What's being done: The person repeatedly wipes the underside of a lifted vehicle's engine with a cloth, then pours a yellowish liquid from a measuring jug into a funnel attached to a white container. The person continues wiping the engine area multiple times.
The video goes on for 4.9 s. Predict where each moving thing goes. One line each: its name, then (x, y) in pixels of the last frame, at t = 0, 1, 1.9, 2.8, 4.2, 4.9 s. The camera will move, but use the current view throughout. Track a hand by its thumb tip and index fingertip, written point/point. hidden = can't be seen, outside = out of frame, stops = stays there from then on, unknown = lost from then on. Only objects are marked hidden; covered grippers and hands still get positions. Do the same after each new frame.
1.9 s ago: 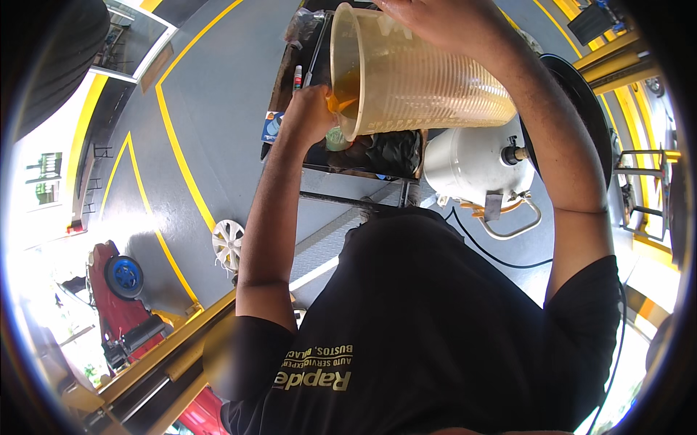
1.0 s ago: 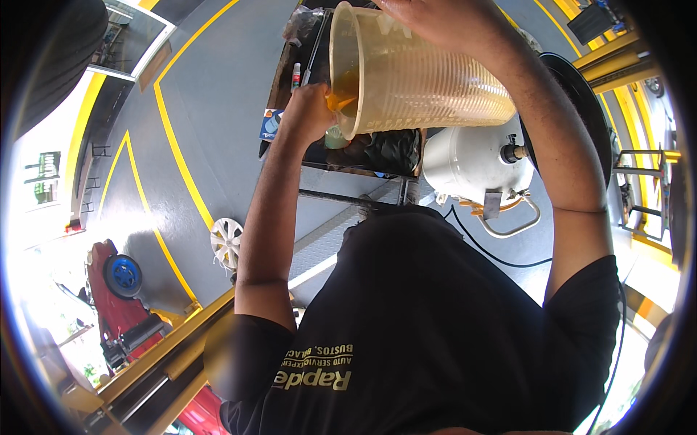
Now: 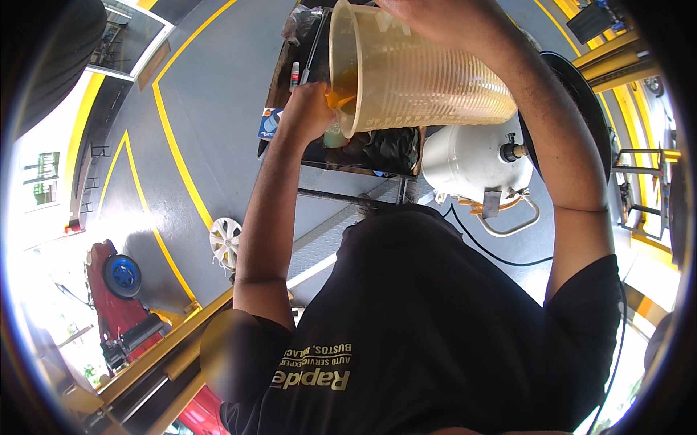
large translucent measuring jug: (416, 74) (410, 81) (384, 53) (360, 56) stops
left hand: (332, 113)/(328, 95) (333, 122)/(325, 97) (322, 136)/(304, 116) (331, 137)/(316, 119) (334, 137)/(326, 116) (314, 127)/(313, 123)
right hand: (394, 6)/outside (437, 25)/(451, 41) (458, 22)/(457, 33) (405, 126)/(413, 116) (350, 128)/(361, 122) (358, 119)/(363, 116)

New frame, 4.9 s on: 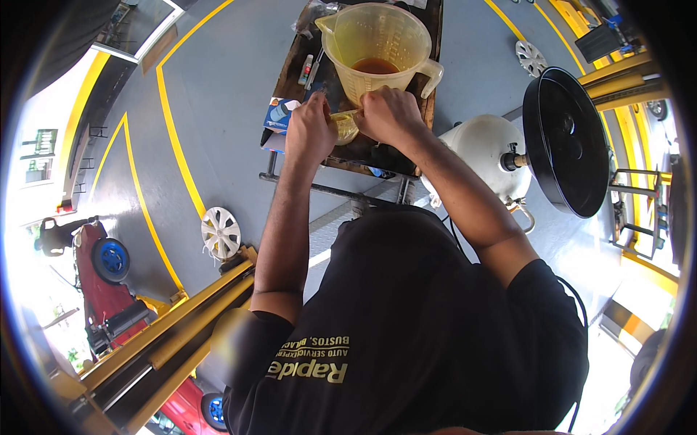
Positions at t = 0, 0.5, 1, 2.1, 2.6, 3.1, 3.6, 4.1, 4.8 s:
small clear plastic bag: (344, 127) (350, 125) (353, 127) hidden (368, 115) (369, 116) (370, 118) stops
left hand: (324, 119)/(324, 115) (334, 116)/(321, 127) (332, 113)/(326, 126) (374, 118)/(370, 114) (371, 120)/(372, 114) (378, 120)/(380, 113) (376, 123)/(379, 118) (369, 125)/(369, 116) (369, 129)/(367, 120)
right hand: (369, 115)/(374, 113) (371, 110)/(380, 109) (372, 97)/(381, 105) (367, 117)/(365, 109) (373, 112)/(371, 109) (381, 112)/(381, 111) (379, 108)/(385, 116) (379, 107)/(385, 118) (376, 121)/(385, 120)

